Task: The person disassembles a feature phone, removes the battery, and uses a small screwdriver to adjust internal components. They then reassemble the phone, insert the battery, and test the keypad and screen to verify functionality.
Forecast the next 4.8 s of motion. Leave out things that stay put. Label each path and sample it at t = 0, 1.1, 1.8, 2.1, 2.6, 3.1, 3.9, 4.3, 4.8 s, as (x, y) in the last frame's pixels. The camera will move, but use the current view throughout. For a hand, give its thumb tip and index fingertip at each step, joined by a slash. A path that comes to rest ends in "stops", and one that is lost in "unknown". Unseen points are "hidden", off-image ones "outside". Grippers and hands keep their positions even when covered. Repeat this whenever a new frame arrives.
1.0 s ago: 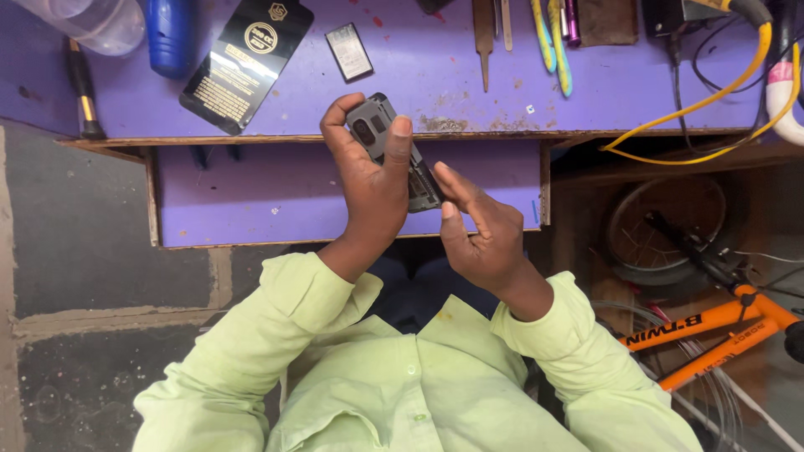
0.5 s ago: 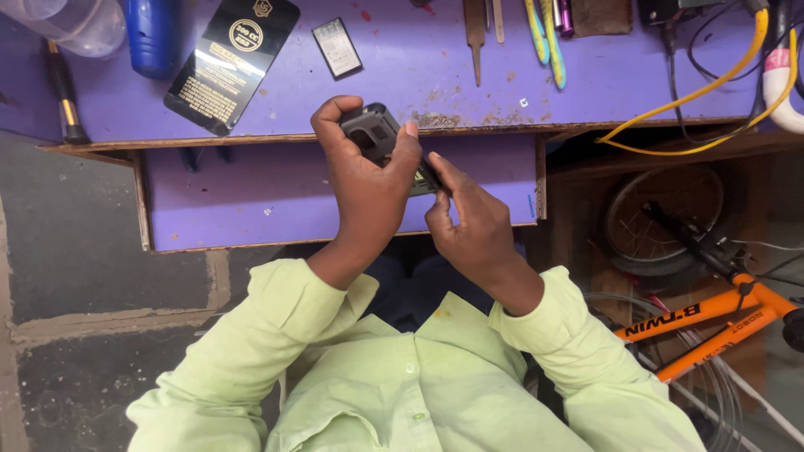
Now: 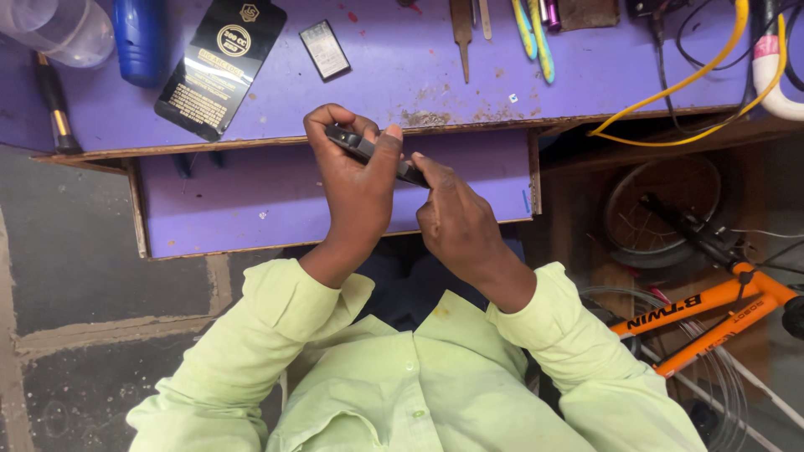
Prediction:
grey and black feature phone: (377, 154) (384, 158) (390, 152) (397, 152) (394, 158) (392, 159) (384, 170) (395, 165) (391, 152)
left hand: (396, 133)/(353, 118) (438, 149)/(371, 139) (426, 141)/(386, 126) (430, 144)/(394, 124) (426, 154)/(388, 136) (426, 159)/(391, 135) (351, 166)/(370, 112) (385, 149)/(367, 106) (368, 129)/(361, 118)
right hand: (433, 197)/(422, 154) (423, 197)/(422, 177) (421, 198)/(418, 173) (423, 198)/(423, 184) (419, 198)/(425, 183) (424, 197)/(428, 179) (406, 229)/(432, 187) (429, 216)/(436, 167) (446, 181)/(448, 155)

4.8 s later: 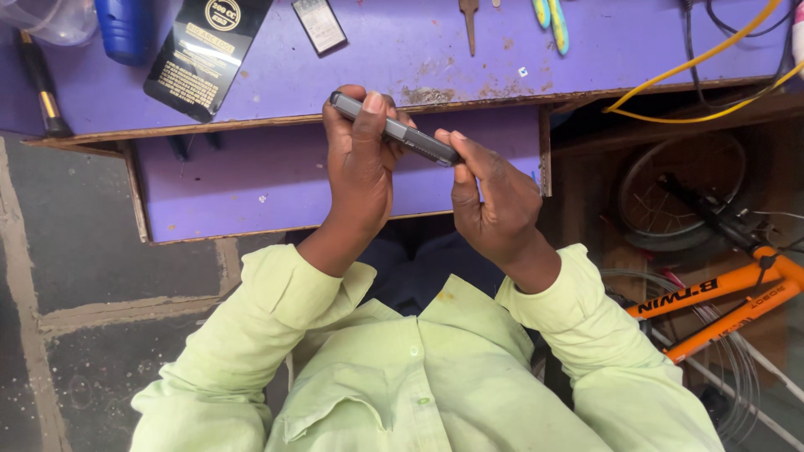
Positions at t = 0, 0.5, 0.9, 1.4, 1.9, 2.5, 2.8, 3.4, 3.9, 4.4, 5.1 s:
grey and black feature phone: (394, 129) (384, 138) (385, 140) (393, 143) (396, 141) (390, 130) (386, 125) (380, 126) (393, 146) (391, 136) (406, 115)
left hand: (370, 104)/(364, 93) (408, 125)/(359, 107) (420, 129)/(366, 110) (434, 133)/(376, 116) (435, 138)/(388, 115) (423, 129)/(375, 100) (390, 106)/(347, 88) (406, 111)/(353, 96) (439, 136)/(384, 123) (430, 135)/(380, 106) (397, 100)/(360, 59)
right hand: (452, 162)/(456, 132) (448, 153)/(439, 131) (439, 161)/(435, 135) (437, 163)/(439, 126) (435, 169)/(437, 143) (436, 162)/(440, 133) (445, 155)/(441, 121) (447, 162)/(436, 122) (439, 172)/(435, 129) (444, 168)/(434, 139) (456, 151)/(458, 109)

